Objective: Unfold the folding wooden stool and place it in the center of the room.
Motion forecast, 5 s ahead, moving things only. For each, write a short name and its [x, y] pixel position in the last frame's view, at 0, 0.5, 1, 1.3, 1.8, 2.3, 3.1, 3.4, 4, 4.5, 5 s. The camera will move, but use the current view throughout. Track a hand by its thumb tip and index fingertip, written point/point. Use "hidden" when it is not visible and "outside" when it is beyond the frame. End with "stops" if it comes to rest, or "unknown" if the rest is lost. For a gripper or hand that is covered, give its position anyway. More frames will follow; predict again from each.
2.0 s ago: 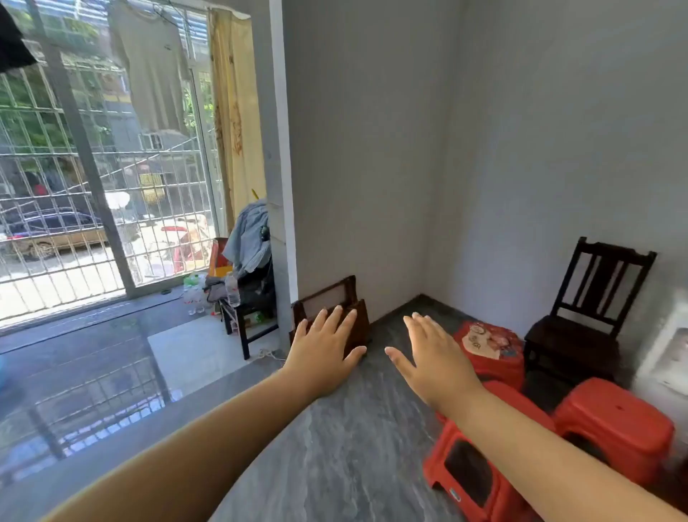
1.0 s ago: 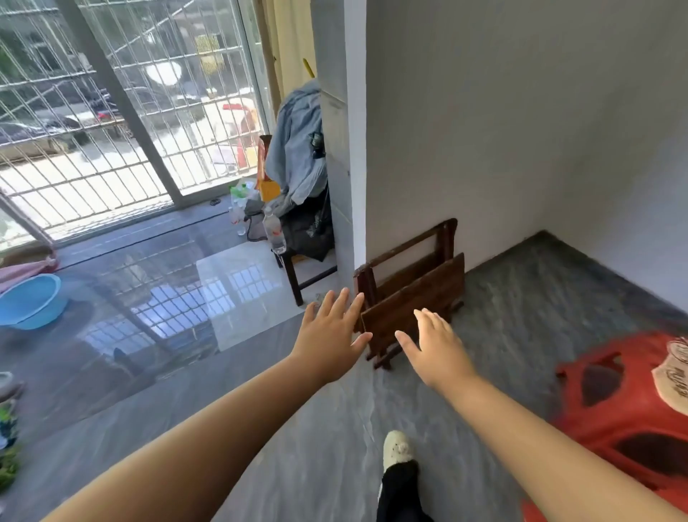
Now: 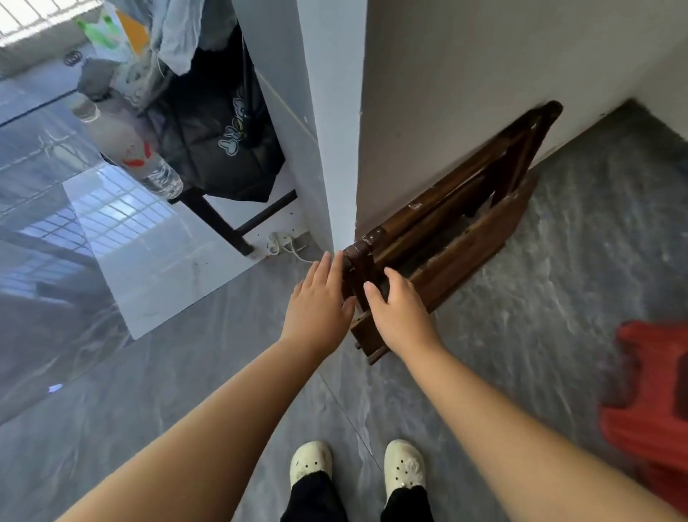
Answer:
folding wooden stool: [451, 228] [454, 222] [457, 212] [458, 224] [426, 294] [361, 426] outside outside outside outside outside
left hand: [354, 289]/[338, 245] [352, 276]/[340, 240] [355, 273]/[344, 241] [359, 306]/[348, 273] [285, 461]/[276, 416] outside outside outside outside outside outside
right hand: [369, 278]/[386, 260] [379, 234]/[377, 239] [389, 226]/[393, 219] [393, 254]/[392, 244] [336, 386]/[334, 378] outside outside outside outside outside outside

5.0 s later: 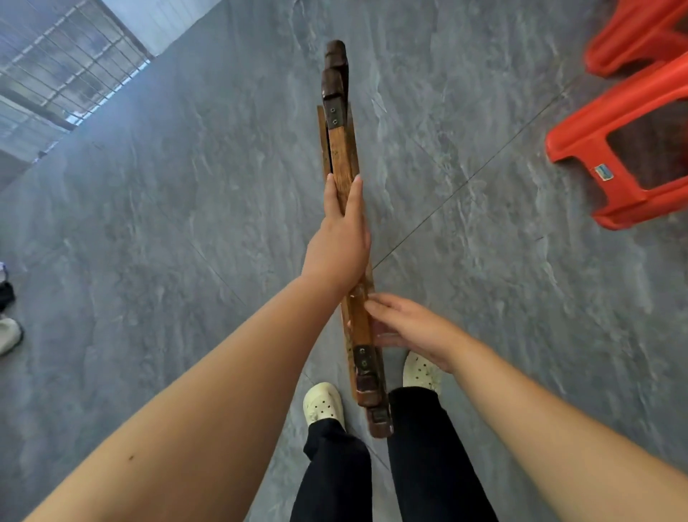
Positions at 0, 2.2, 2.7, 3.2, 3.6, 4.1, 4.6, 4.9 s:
folding wooden stool: [350, 242] [369, 234] [413, 233] [473, 230] [485, 231] [476, 241] [470, 238] [462, 243]
left hand: [362, 221]/[354, 175] [374, 219]/[374, 169] [399, 220]/[394, 169] [399, 216]/[390, 168] [418, 209]/[392, 166] [394, 278]/[397, 248] [370, 297]/[383, 278] [361, 294]/[370, 285]
right hand: [363, 304]/[350, 303] [410, 294]/[392, 289] [453, 296]/[440, 278] [498, 301]/[482, 271] [516, 301]/[500, 272] stops

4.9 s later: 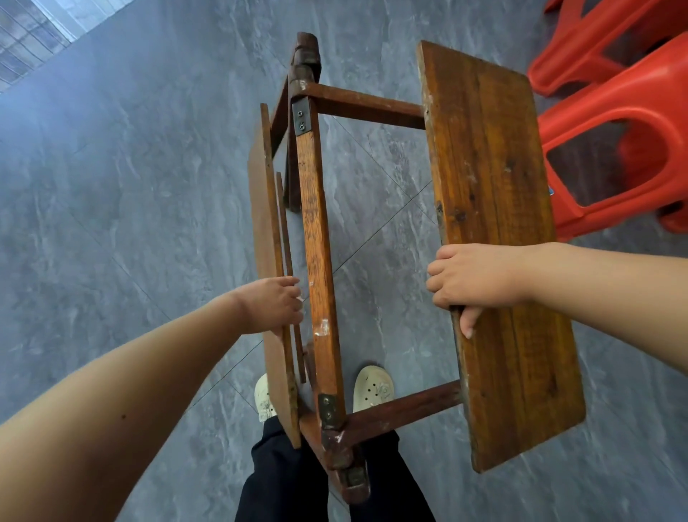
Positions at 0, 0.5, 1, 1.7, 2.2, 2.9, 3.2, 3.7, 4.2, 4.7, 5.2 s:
folding wooden stool: [398, 267] [325, 272] [300, 291] [282, 305] [276, 318] [217, 321] [212, 324] [214, 328] [202, 334] [208, 331] [211, 331]
left hand: [288, 324]/[301, 312] [204, 349]/[211, 325] [167, 410]/[146, 347] [199, 350]/[143, 358] [204, 370]/[150, 382] [178, 394]/[195, 379] [188, 387]/[153, 396] [214, 388]/[190, 388] [226, 391]/[199, 402] [238, 380]/[226, 386] [237, 383]/[226, 388]
right hand: [453, 338]/[440, 302] [439, 349]/[426, 307] [421, 349]/[452, 313] [380, 317]/[429, 308] [376, 334]/[421, 329] [305, 357]/[353, 348] [276, 365]/[323, 351] [250, 369]/[293, 351] [227, 381]/[265, 361] [226, 382]/[261, 364] [257, 372]/[251, 353]

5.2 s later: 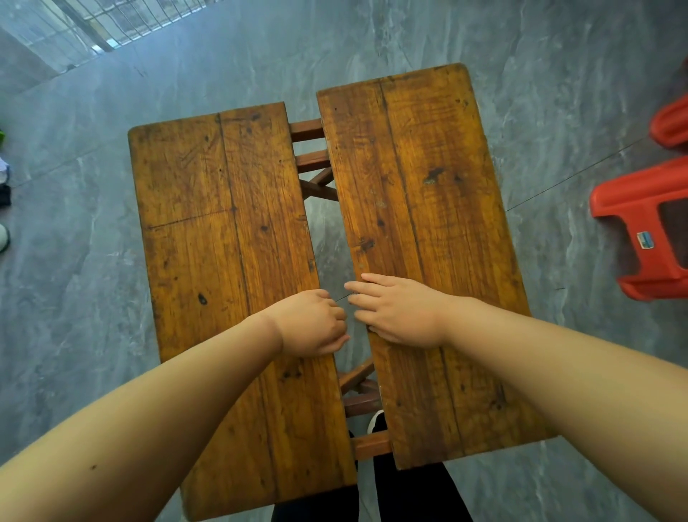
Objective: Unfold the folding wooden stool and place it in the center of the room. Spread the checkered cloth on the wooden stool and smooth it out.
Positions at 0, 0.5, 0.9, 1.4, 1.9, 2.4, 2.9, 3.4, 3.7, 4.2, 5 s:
folding wooden stool: [335, 280] [331, 284] [331, 285] [330, 282] [329, 282] [337, 294] [377, 304] [492, 280] [541, 284] [569, 290] [569, 290]
left hand: [354, 332]/[334, 334] [347, 338]/[336, 339] [328, 352]/[333, 338] [310, 349]/[317, 322] [297, 359]/[303, 319] [239, 355]/[216, 361] [292, 375]/[259, 382] [404, 345]/[362, 351] [447, 347]/[402, 352] [534, 356]/[484, 322] outside
right hand: [370, 327]/[361, 311] [369, 325]/[341, 310] [378, 343]/[351, 315] [395, 336]/[379, 310] [403, 344]/[382, 314] [426, 308]/[476, 258] [465, 301]/[506, 240] [572, 274]/[612, 217] [614, 281]/[657, 225] [616, 331]/[625, 262] outside

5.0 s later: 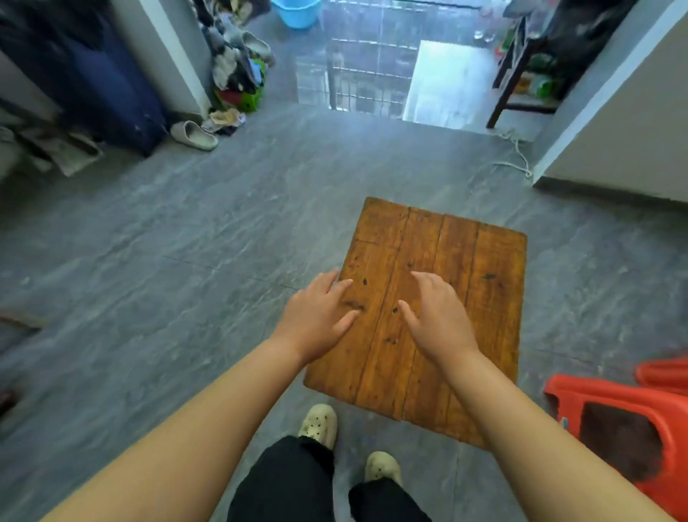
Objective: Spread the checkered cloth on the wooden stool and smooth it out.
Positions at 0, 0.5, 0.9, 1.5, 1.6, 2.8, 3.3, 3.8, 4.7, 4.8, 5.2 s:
left hand: [356, 309]/[350, 275] outside outside outside outside outside outside outside outside outside outside
right hand: [400, 300]/[413, 270] outside/[27, 268] outside outside outside outside outside outside outside outside outside

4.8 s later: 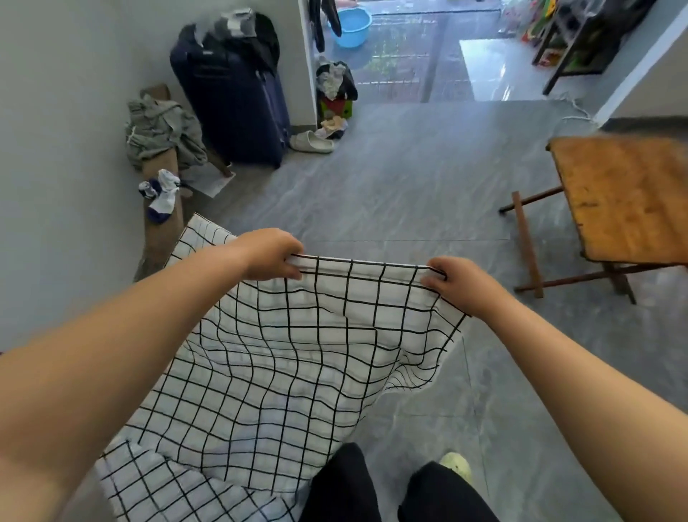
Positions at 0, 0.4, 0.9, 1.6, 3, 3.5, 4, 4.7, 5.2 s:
white checkered cloth: [279, 377] [445, 359] [645, 319] outside [668, 204] [625, 209] [604, 206] [594, 218] [594, 218]
left hand: [302, 275]/[286, 267] [522, 272]/[507, 265] outside outside outside/[687, 111] [640, 127]/[626, 125] [621, 130]/[611, 125] [641, 150]/[629, 146] [594, 144]/[579, 142]
right hand: [422, 277]/[436, 285] outside outside outside outside [685, 126]/outside [668, 130]/[674, 129] [649, 167]/[640, 156] [646, 155]/[631, 141]

